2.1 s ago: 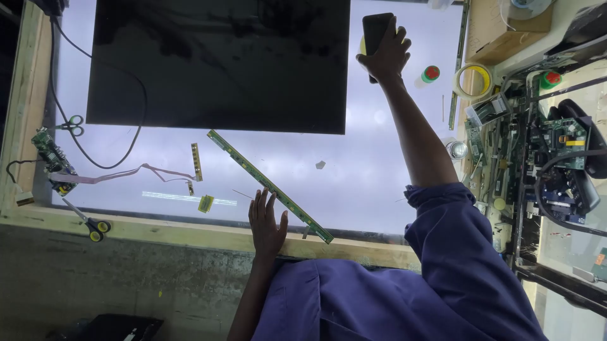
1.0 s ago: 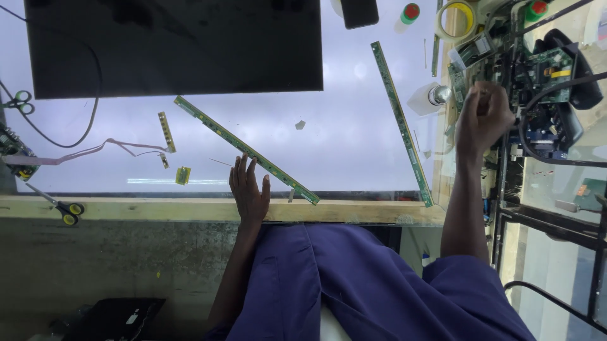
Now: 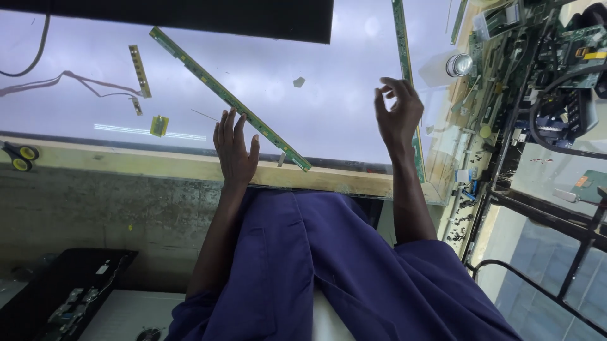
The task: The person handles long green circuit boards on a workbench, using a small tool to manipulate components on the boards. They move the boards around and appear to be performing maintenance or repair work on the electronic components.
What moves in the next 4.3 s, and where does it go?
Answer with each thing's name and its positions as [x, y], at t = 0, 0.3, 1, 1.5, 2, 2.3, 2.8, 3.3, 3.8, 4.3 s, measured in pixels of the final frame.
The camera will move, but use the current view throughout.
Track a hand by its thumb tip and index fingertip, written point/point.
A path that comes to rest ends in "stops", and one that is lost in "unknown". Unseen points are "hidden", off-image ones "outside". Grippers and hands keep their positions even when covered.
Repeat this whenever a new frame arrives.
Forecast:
plastic dispenser bottle with metal cap: [447, 69] [447, 69] [382, 61] [382, 63] stops
cotton swab: [449, 17] [449, 17] [449, 17] [449, 17] [449, 17] [449, 17] [419, 65] [387, 117] [386, 119] [372, 121]
left hand: [258, 135]/[246, 115] [255, 133]/[245, 114] [257, 134]/[246, 114] [256, 134]/[246, 115] [257, 134]/[246, 114] [254, 133]/[246, 115] [253, 136]/[242, 118] [267, 139]/[246, 116] [287, 171]/[279, 156] [283, 166]/[279, 156]
right hand: [378, 92]/[380, 81] [435, 73]/[490, 48] [378, 66]/[400, 45] [386, 71]/[400, 54] [376, 70]/[386, 74] [452, 25]/[446, 24] [452, 23]/[451, 36] [390, 123]/[387, 129] [389, 127]/[388, 128] [375, 128]/[375, 128]

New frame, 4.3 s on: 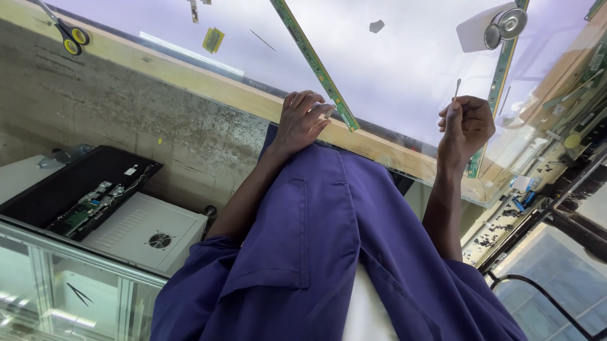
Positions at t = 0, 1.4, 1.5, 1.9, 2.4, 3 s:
cotton swab: [456, 93] [522, 32] [521, 34] [510, 41] [495, 48] [476, 45]
small brownish flex strip: [328, 111] [269, 127] [254, 129] hidden hidden hidden
left hand: [332, 120]/[331, 108] [269, 123]/[270, 124] [252, 126]/[252, 125] [232, 134]/[224, 134] [244, 152]/[243, 148] [226, 135]/[228, 132]
right hand: [455, 103]/[453, 103] [524, 43]/[512, 36] [520, 43]/[507, 39] [516, 47]/[504, 43] [508, 54]/[500, 45] [496, 55]/[490, 42]

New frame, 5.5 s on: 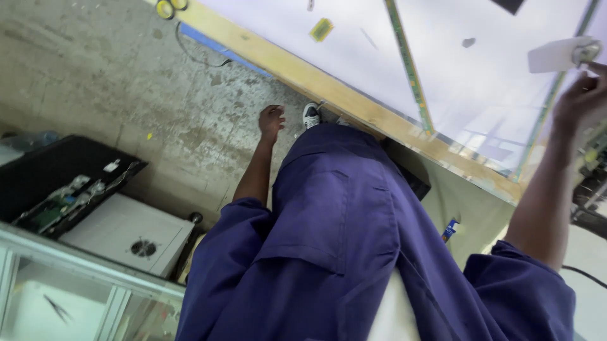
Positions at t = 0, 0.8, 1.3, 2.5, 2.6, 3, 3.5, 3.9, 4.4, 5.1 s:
long green circuit board: [403, 49] [403, 49] [403, 49] [403, 65] [402, 61] [401, 56] [404, 48] [404, 43] [404, 48] [398, 52]
cotton swab: [588, 63] [591, 59] [464, 112] [435, 114] [437, 116] [439, 120] [597, 54] [590, 55] [593, 57] [570, 89]
left hand: [280, 105]/[281, 108] [256, 111]/[263, 109] [419, 103]/[412, 75] [426, 107]/[422, 71] [425, 107]/[422, 71] [425, 109]/[423, 72] [430, 107]/[431, 71] [431, 107]/[432, 71] [432, 110]/[428, 74] [424, 108]/[422, 73]
right hand: [586, 77]/[586, 60] [594, 71]/[589, 62] [470, 118]/[465, 114] [444, 121]/[437, 117] [445, 123]/[438, 119] [448, 125]/[439, 121] [594, 68]/[596, 57] [593, 62]/[595, 52] [602, 69]/[593, 58] [567, 103]/[568, 91]

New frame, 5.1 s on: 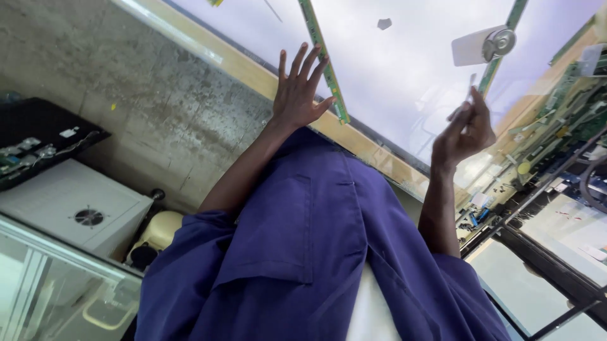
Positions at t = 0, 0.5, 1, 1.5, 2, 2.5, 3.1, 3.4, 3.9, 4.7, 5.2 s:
cotton swab: [471, 87] [350, 117] [347, 114] [343, 102] [341, 98] [344, 104] [343, 98] [483, 64] [506, 54] [507, 53] [350, 116]
right hand: [468, 103]/[469, 89] [362, 129]/[350, 119] [358, 122]/[347, 114] [351, 110]/[342, 103] [352, 110]/[342, 102] [352, 114]/[345, 106] [350, 108]/[343, 99] [476, 78]/[475, 62] [511, 68]/[502, 52] [509, 70]/[505, 55] [360, 124]/[352, 114]

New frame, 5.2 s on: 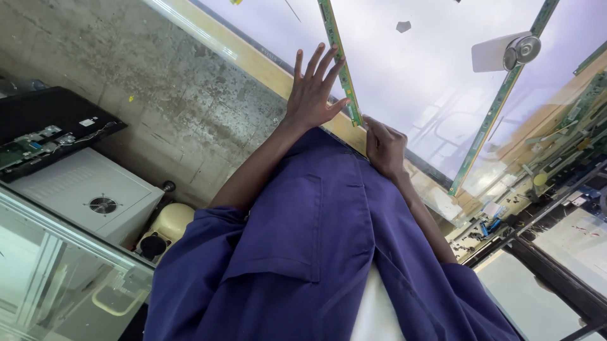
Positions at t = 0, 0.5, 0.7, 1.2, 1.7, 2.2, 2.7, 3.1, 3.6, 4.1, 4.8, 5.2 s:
long green circuit board: [333, 32] [333, 31] [332, 30] [329, 31] [342, 35] [347, 29] [341, 26] [329, 37] [329, 37] [329, 37] [330, 51] [328, 50]
long green circuit board: [504, 95] [504, 95] [504, 95] [504, 95] [504, 95] [507, 106] [516, 99] [538, 132] [403, 137] [383, 129] [363, 117] [362, 113]
cotton swab: [363, 117] [359, 106] [362, 115] [359, 107] [361, 95] [473, 88] stops
left hand: [353, 99]/[345, 57] [354, 99]/[346, 57] [353, 99]/[346, 56] [352, 100]/[345, 56] [353, 98]/[348, 55] [354, 101]/[349, 60] [355, 102]/[349, 60] [353, 99]/[341, 54] [396, 92]/[399, 109] [367, 114]/[369, 110] [364, 116]/[353, 72] [362, 115]/[353, 71]
right hand: [373, 126]/[366, 116] [366, 119]/[359, 108] [367, 124]/[360, 115] [365, 116]/[359, 108] [369, 108]/[366, 96] [490, 110]/[504, 104] [502, 106]/[511, 108] [516, 144]/[522, 144] [406, 175]/[418, 168] [387, 140]/[385, 113] [374, 140]/[365, 117] [374, 138]/[365, 115]

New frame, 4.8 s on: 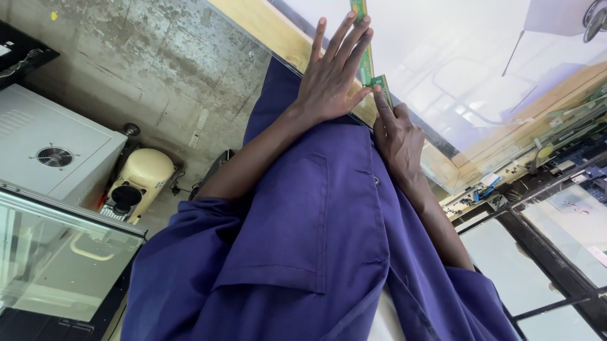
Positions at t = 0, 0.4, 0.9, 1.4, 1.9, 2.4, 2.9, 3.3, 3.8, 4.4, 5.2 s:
long green circuit board: [359, 13] [358, 12] [355, 4] [354, 2] outside outside outside [361, 21] [371, 35] [368, 30] [366, 28]
long green circuit board: [384, 99] [383, 93] [384, 90] [384, 87] [380, 77] [379, 77] [381, 80] [387, 82] [382, 87] [381, 82] [379, 83]
right hand: [384, 113]/[379, 88] [384, 111]/[378, 85] [385, 109]/[380, 83] [385, 107]/[379, 78] [384, 99]/[376, 70] [383, 96]/[376, 67] [384, 99]/[376, 69] [387, 106]/[388, 76] [381, 112]/[379, 87] stops

